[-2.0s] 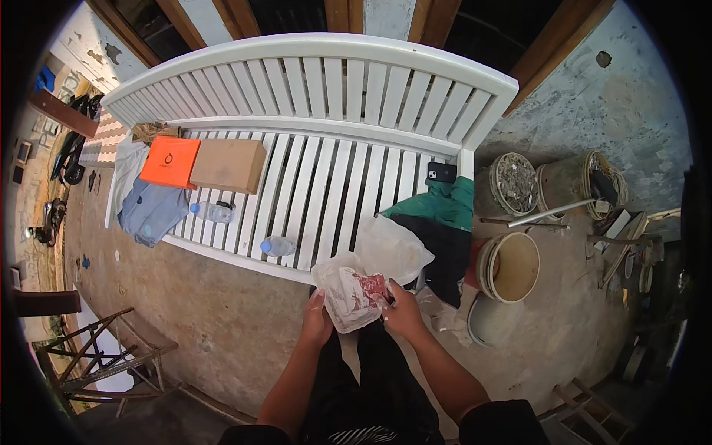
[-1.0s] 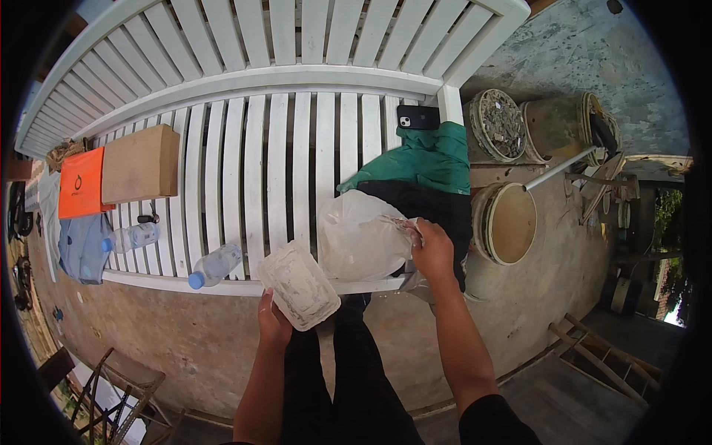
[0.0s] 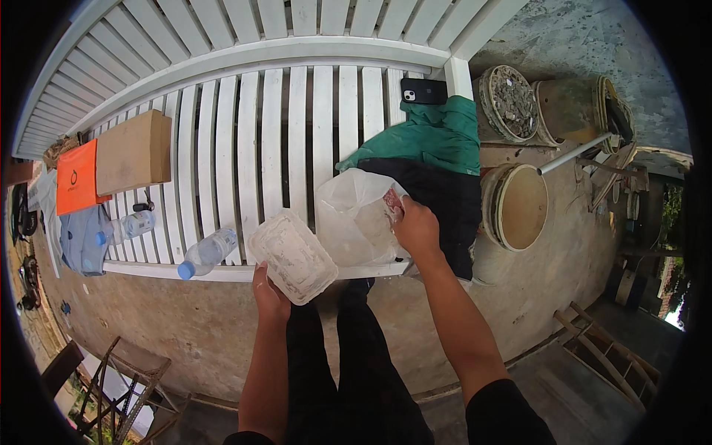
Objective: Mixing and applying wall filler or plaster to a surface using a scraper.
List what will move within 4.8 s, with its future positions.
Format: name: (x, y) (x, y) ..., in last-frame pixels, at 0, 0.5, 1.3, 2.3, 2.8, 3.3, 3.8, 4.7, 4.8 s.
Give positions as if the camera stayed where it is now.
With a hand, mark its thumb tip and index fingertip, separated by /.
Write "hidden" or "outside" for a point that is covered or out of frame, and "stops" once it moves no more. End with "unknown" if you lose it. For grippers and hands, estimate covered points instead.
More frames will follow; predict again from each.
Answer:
clear rectangular plastic tub: (293, 256) (278, 244) (293, 223) (327, 212) (338, 215) (303, 231) (325, 249) stops
red plaster-coated scraper: (392, 205) (380, 209) (376, 224) hidden hidden (389, 244) (399, 247) (400, 216) (399, 216)
white plastic bag of filler: (358, 218) (356, 218) (364, 218) (380, 218) (388, 219) (373, 221) (370, 210) stops
left hand: (264, 263)/(272, 248) (255, 244)/(261, 235) (261, 217)/(279, 210) (294, 202)/(314, 198) (305, 200)/(326, 199) (266, 223)/(293, 215) (281, 239)/(308, 225) (288, 243)/(314, 229) (294, 240)/(319, 228)
right hand: (401, 213)/(403, 209) (388, 211)/(391, 206) (389, 211)/(393, 209) (368, 232)/(373, 221) (370, 234)/(371, 222) (391, 228)/(387, 221) (402, 245)/(396, 243) (419, 209)/(413, 203) (418, 209)/(413, 202)

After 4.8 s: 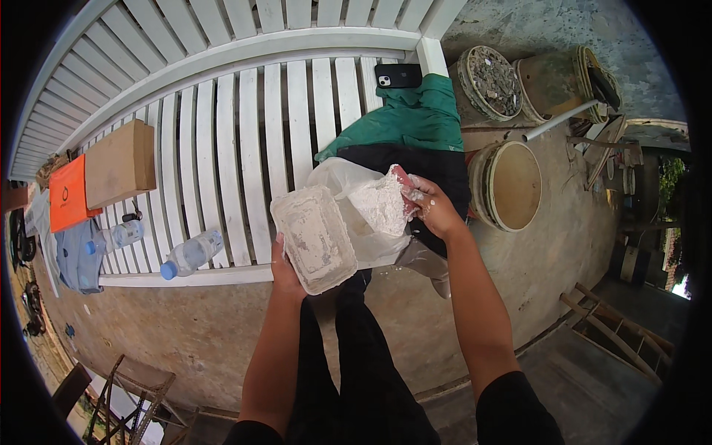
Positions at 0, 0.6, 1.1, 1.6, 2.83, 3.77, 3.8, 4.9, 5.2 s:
clear rectangular plastic tub: (314, 239) (324, 235) (277, 225) (285, 231) (290, 247) (256, 228) stops
red plaster-coated scraper: (384, 200) (342, 207) (280, 218) (289, 226) (315, 231) (287, 235) (285, 235) (272, 252) (272, 255)
left hand: (276, 233)/(303, 220) (288, 220)/(315, 208) (242, 228)/(267, 204) (254, 234)/(280, 213) (247, 247)/(274, 224) (236, 235)/(240, 231) (237, 236)/(240, 232) (268, 265)/(277, 266) (266, 269)/(274, 270)
right hand: (403, 191)/(397, 185) (362, 209)/(357, 193) (304, 225)/(298, 208) (308, 241)/(308, 231) (323, 242)/(320, 233) (300, 244)/(301, 236) (299, 243)/(300, 235) (288, 265)/(293, 255) (274, 258)/(293, 240)

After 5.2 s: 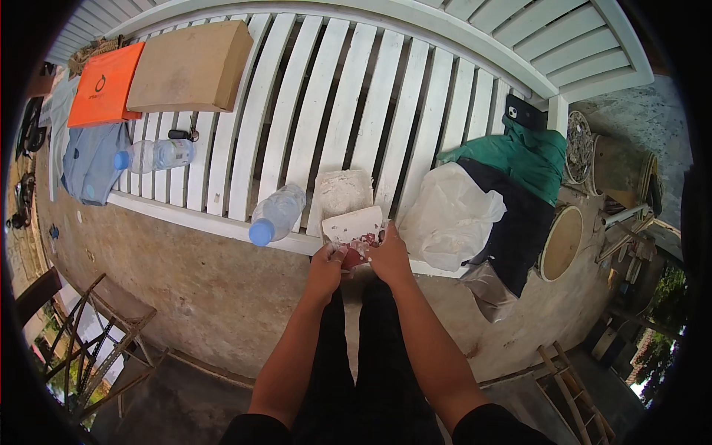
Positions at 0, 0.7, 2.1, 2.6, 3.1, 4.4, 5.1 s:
red plaster-coated scraper: (354, 235) (349, 234) (346, 243) stops
left hand: (343, 248)/(349, 251) (341, 250)/(346, 247) (340, 258)/(345, 255) (339, 259)/(346, 257) (339, 263)/(346, 257) (340, 261)/(346, 261) (335, 259)/(339, 264)
right hand: (359, 241)/(381, 226) (351, 228)/(366, 226) (362, 214)/(369, 213) (361, 244)/(375, 236) (358, 235)/(369, 234) (361, 214)/(368, 209) (372, 224)/(367, 222)

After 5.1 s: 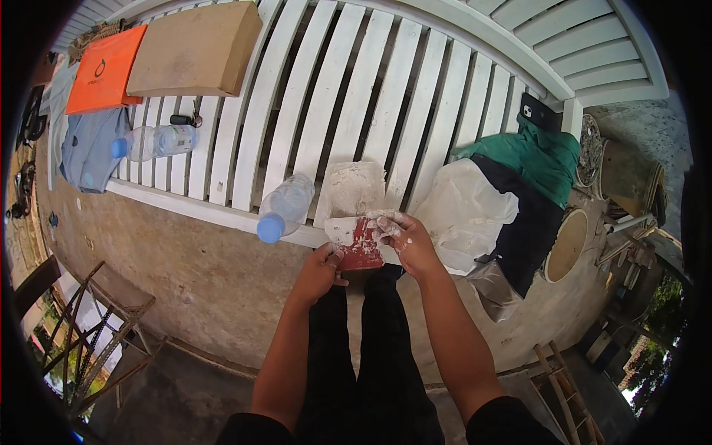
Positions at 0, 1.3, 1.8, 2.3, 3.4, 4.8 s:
left hand: (341, 253)/(345, 259) (341, 249)/(340, 258) (342, 248)/(341, 252) (341, 244)/(344, 249) (337, 252)/(339, 258) (333, 240)/(335, 243)
right hand: (382, 219)/(376, 217) (374, 201)/(384, 191) (375, 207)/(383, 203) (358, 247)/(377, 218) (363, 208)/(384, 183) (404, 208)/(405, 208)

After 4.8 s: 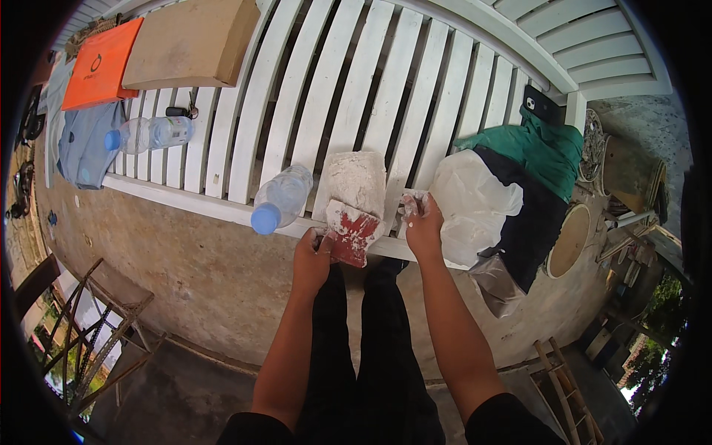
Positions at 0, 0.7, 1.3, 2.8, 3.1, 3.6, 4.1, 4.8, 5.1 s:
left hand: (331, 233)/(333, 236) (330, 236)/(330, 236) (331, 237)/(331, 236) (374, 238)/(375, 226) (376, 234)/(380, 222) (366, 192)/(349, 173) (379, 207)/(377, 217) (380, 196)/(381, 217) (375, 191)/(378, 212)
right hand: (404, 200)/(405, 200) (393, 202)/(390, 201) (374, 201)/(382, 197) (413, 171)/(377, 163) (410, 173)/(384, 159) (392, 215)/(357, 198) (368, 233)/(371, 209) stops

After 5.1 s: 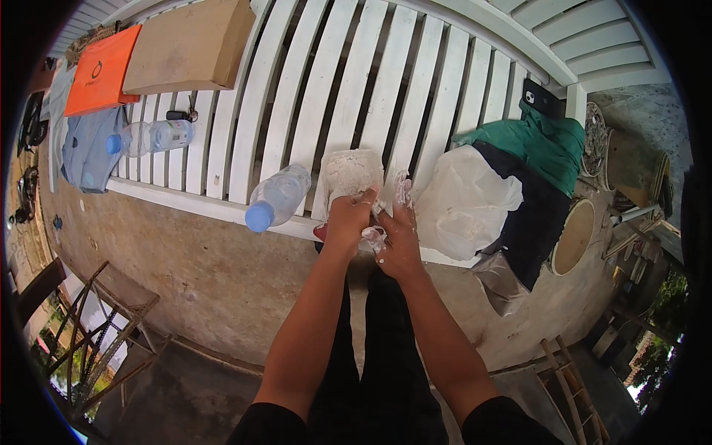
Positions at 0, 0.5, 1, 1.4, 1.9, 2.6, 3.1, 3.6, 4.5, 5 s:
red plaster-coated scraper: (320, 231) (357, 228) (357, 228) (357, 227) (357, 227) (360, 225) (364, 221) hidden hidden hidden
clear water bottle with blue cap: (278, 196) (278, 196) (278, 196) (278, 196) (278, 196) (278, 196) (278, 196) (337, 187) (386, 245) (389, 237)
left hand: (375, 189)/(378, 210) (360, 193)/(354, 200) (353, 195)/(343, 201) (348, 198)/(343, 187) (351, 199)/(343, 189) (354, 193)/(351, 187) (361, 209)/(356, 193) (356, 223)/(347, 203) (372, 243)/(377, 221) (383, 216)/(357, 216)
right hand: (364, 231)/(373, 211) (372, 225)/(378, 206) (377, 205)/(387, 207) (373, 214)/(378, 203) (374, 205)/(379, 210) (376, 199)/(384, 194) (271, 237)/(282, 180) (323, 213)/(361, 157) (370, 253)/(387, 220) (375, 243)/(393, 219)

